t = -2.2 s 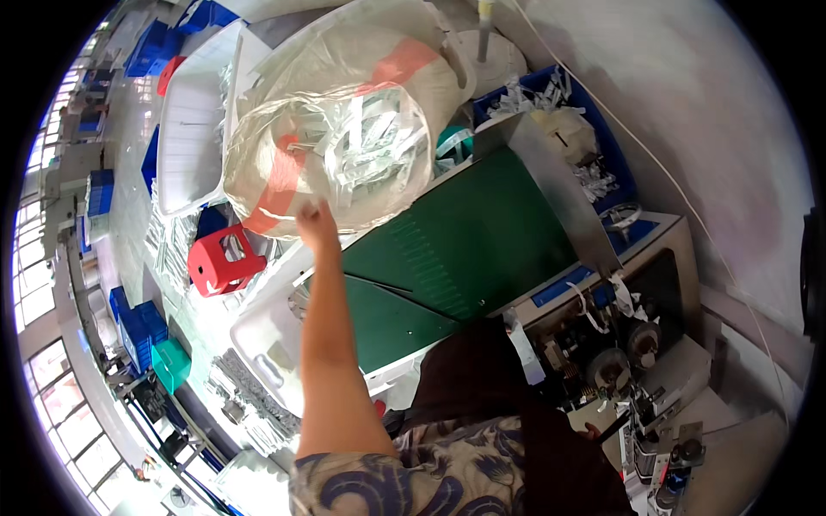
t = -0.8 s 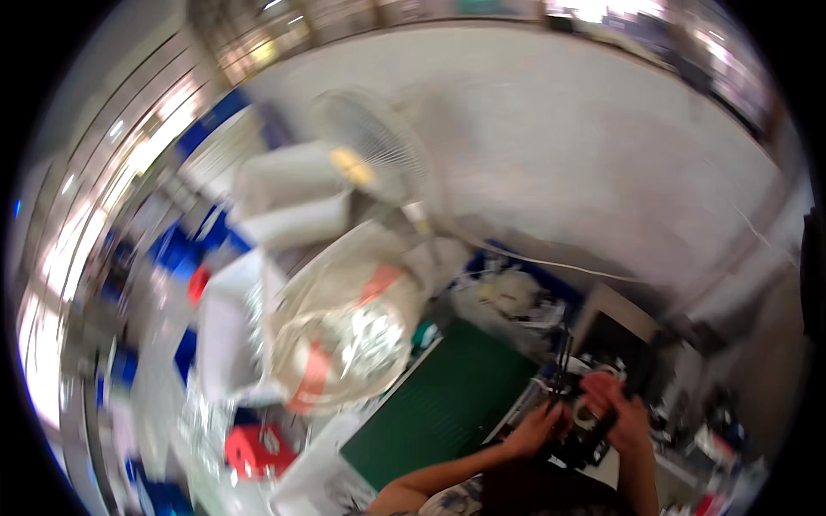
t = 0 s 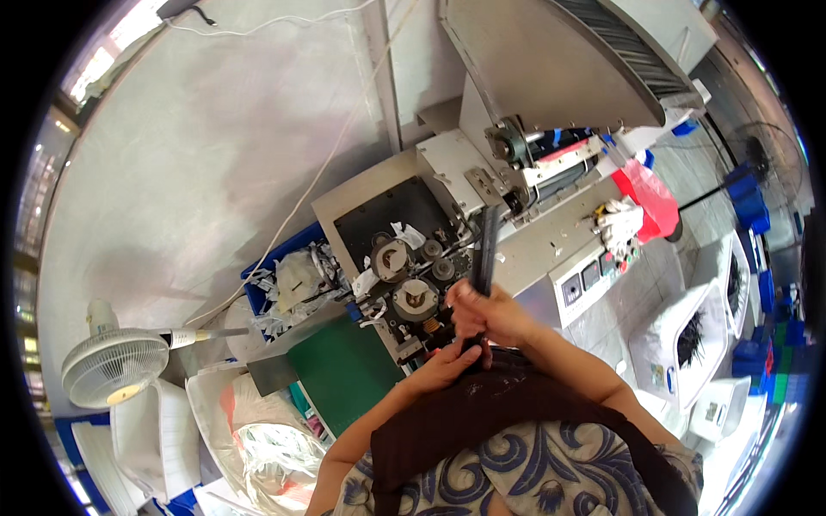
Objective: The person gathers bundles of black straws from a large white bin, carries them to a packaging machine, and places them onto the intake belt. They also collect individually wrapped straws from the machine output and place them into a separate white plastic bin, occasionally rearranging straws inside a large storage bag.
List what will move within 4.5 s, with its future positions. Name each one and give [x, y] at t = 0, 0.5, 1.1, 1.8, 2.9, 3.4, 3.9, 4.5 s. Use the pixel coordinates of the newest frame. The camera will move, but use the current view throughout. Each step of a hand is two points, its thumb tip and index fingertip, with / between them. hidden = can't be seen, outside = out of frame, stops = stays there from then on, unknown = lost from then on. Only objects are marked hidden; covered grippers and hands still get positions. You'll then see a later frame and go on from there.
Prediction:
bundle of black straws: [483, 273] [535, 280] [506, 248] [508, 253] [534, 249] [582, 234] [518, 271] [501, 257]
small bunch of bent black straws: hidden hidden hidden hidden hidden hidden [310, 338] [366, 295]
left hand: [476, 350]/[484, 359] [402, 290]/[406, 285] [327, 330]/[320, 325] [348, 323]/[343, 319] [315, 269]/[311, 264] [356, 326]/[346, 322] [308, 339]/[307, 337] [365, 304]/[358, 299]
right hand: [465, 287]/[453, 303] [518, 270]/[513, 268] [485, 237]/[489, 240] [492, 237]/[496, 238] [524, 231]/[523, 235] [583, 214]/[578, 217] [508, 250]/[509, 250] [485, 241]/[490, 242]

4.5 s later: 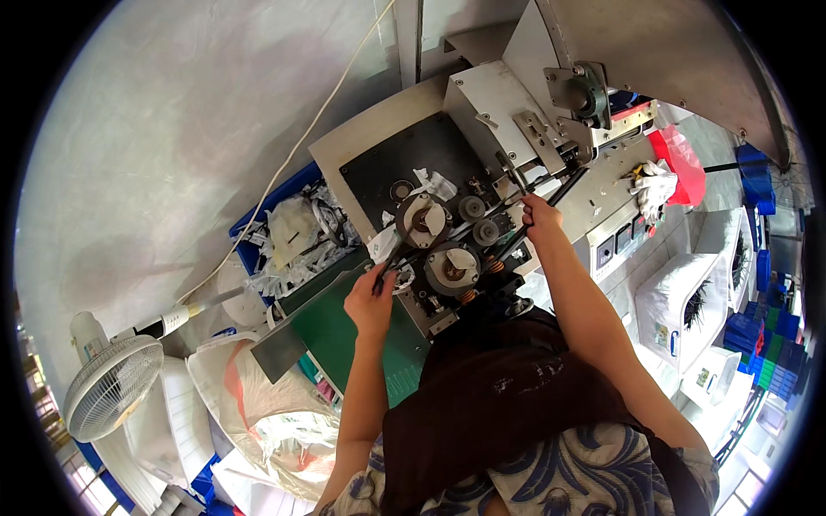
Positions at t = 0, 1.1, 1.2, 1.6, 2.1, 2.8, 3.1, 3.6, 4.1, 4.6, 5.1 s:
bundle of black straws: [539, 214] [570, 222] [570, 225] [530, 225] [548, 209] [534, 216] [539, 215] [583, 200] [535, 233] [533, 206] [531, 182]
small bunch of bent black straws: [390, 262] [310, 278] [336, 298] [474, 230] [415, 244] [401, 246] [395, 242] [361, 255] [383, 243] hidden hidden
left hand: [390, 273]/[381, 267] [330, 309]/[332, 308] [355, 298]/[356, 295] [477, 280]/[480, 277] [421, 295]/[427, 291] [413, 295]/[419, 292] [411, 292]/[416, 289] [391, 298]/[397, 293] [405, 290]/[410, 286] [418, 276]/[422, 281] [494, 249]/[492, 252]
right hand: [523, 195]/[527, 195] [563, 197]/[562, 201] [559, 201]/[561, 204] [501, 221]/[505, 221] [534, 185]/[537, 194] [514, 193]/[520, 201] [524, 192]/[527, 199] [583, 181]/[575, 188] [525, 204]/[528, 209] [503, 195]/[507, 210] [515, 183]/[509, 195]

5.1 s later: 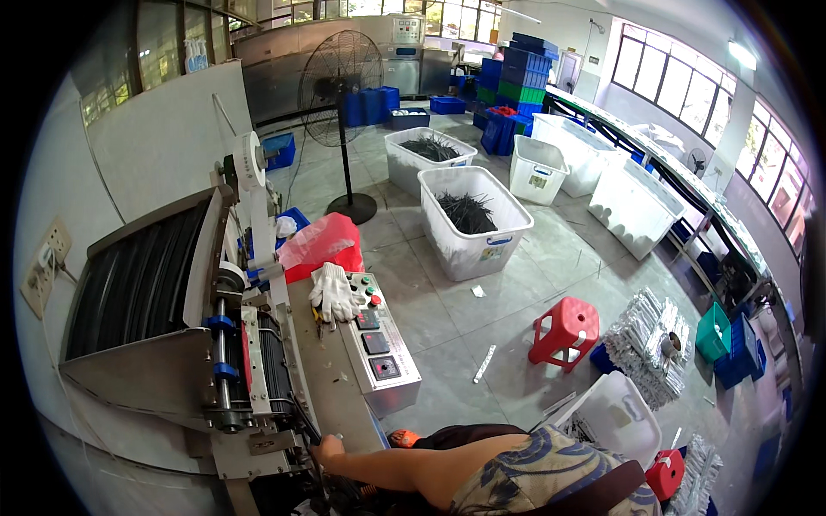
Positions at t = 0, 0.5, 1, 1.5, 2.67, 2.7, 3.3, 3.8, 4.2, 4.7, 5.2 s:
bundle of black straws: [310, 432] [345, 394] [333, 433] [328, 442] [324, 378] [325, 370] [378, 441] [376, 366] [371, 325] [361, 311] [370, 287]
small bunch of bent black straws: hidden hidden outside outside outside outside [366, 473] [349, 412] [311, 337] [344, 288] [318, 306]
left hand: [350, 499]/[357, 493] outside outside outside outside outside [402, 496]/[408, 489] [384, 431]/[396, 427] [348, 343]/[355, 345] [357, 312]/[343, 313] [350, 320]/[369, 323]
right hand: [308, 449]/[319, 452] [332, 394]/[334, 399] [315, 441]/[328, 439] [314, 453]/[324, 450] [310, 373]/[316, 379] [309, 365]/[314, 370] [391, 461]/[383, 462] [380, 375]/[368, 391] [379, 329]/[377, 350] [375, 323]/[372, 329] [368, 295]/[369, 301]

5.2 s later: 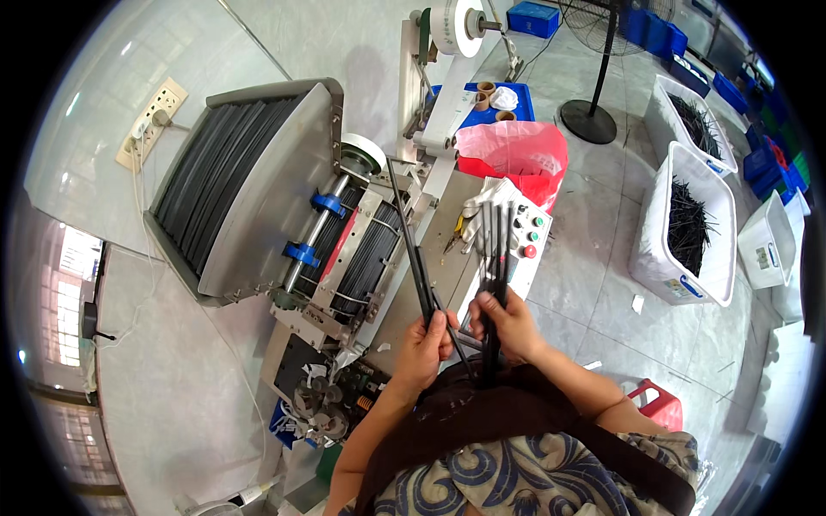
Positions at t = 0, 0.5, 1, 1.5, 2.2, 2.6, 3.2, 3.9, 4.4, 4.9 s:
bundle of black straws: [493, 286] [499, 236] [513, 224] [612, 292] [524, 265] [477, 269] [446, 302] [238, 178] hidden hidden
small bunch of bent black straws: [418, 271] [460, 314] [477, 307] [509, 167] hidden hidden hidden hidden hidden hidden
left hand: [436, 312]/[454, 326] [466, 352]/[469, 375] [474, 345]/[472, 366] [509, 163]/[518, 177] [503, 284]/[508, 255] [455, 221]/[476, 212] [432, 277]/[441, 264] [321, 428]/[291, 427] [338, 444]/[323, 439] [326, 441]/[322, 437]
right hand: [482, 295]/[479, 300] [471, 266]/[467, 259] [492, 230]/[487, 245] [614, 277]/[606, 287] [509, 280]/[502, 293] [465, 284]/[464, 295] [480, 344]/[482, 346] [263, 139]/[256, 122] [239, 190]/[235, 169] [240, 178]/[256, 148]

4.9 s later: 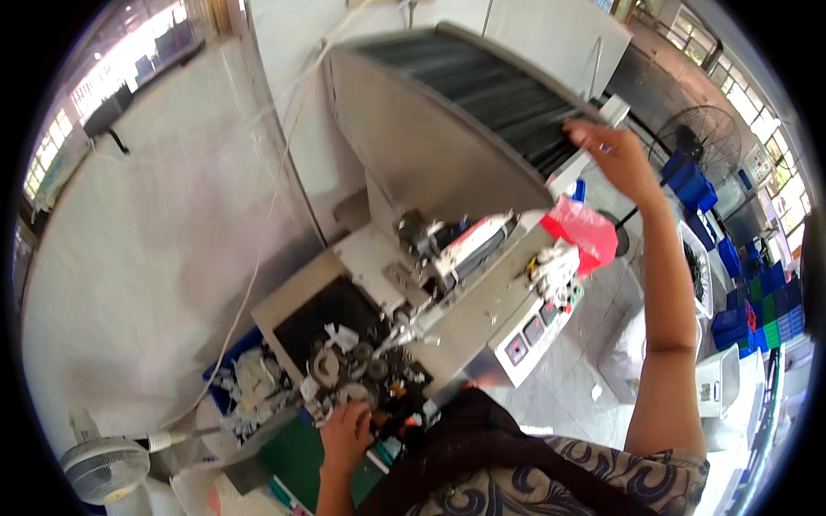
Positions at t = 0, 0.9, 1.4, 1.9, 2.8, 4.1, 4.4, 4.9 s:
white paper wrapper strip: [400, 325] [393, 344] [394, 345] [388, 346] [365, 363] [349, 368] [346, 362] [319, 372]
left hand: [367, 416]/[364, 410] [384, 346]/[385, 338] [381, 346]/[380, 342] [383, 340]/[379, 338] [344, 378]/[335, 378] [321, 399]/[313, 408] [310, 402]/[302, 410] [287, 409]/[280, 413]
right hand: [576, 138]/[575, 128] [401, 342]/[401, 348] [400, 343]/[400, 349] [394, 346]/[397, 352] [379, 357]/[381, 364] [469, 360]/[467, 364] [526, 352]/[524, 352] [550, 321]/[565, 305]

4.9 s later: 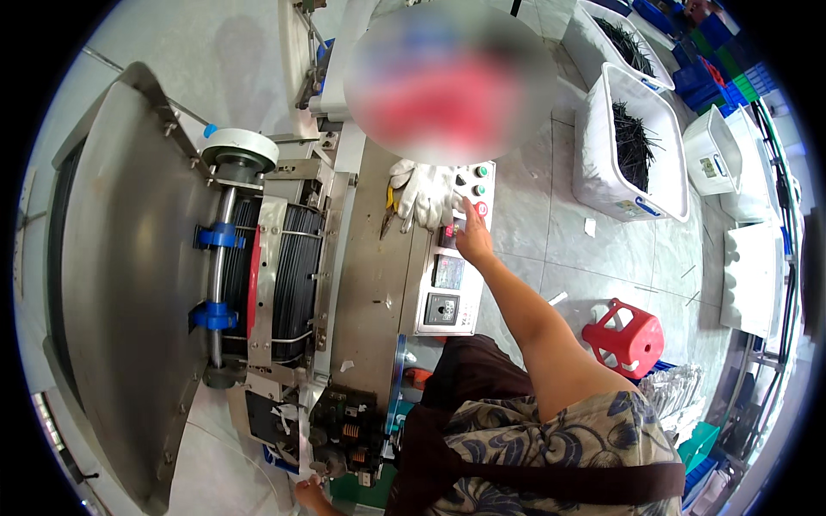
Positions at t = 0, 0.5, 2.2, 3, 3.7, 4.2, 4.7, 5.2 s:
white paper wrapper strip: [306, 432] [311, 433] outside hidden hidden hidden hidden hidden
left hand: [311, 477]/[308, 486] [314, 479]/[315, 487] outside outside outside outside/[418, 508] outside outside
right hand: [462, 231]/[468, 200] [463, 227]/[459, 201] [433, 345]/[428, 334] [417, 363]/[410, 353] [406, 409]/[403, 404] [395, 421]/[392, 417] [394, 416]/[391, 412] [391, 430]/[390, 427]

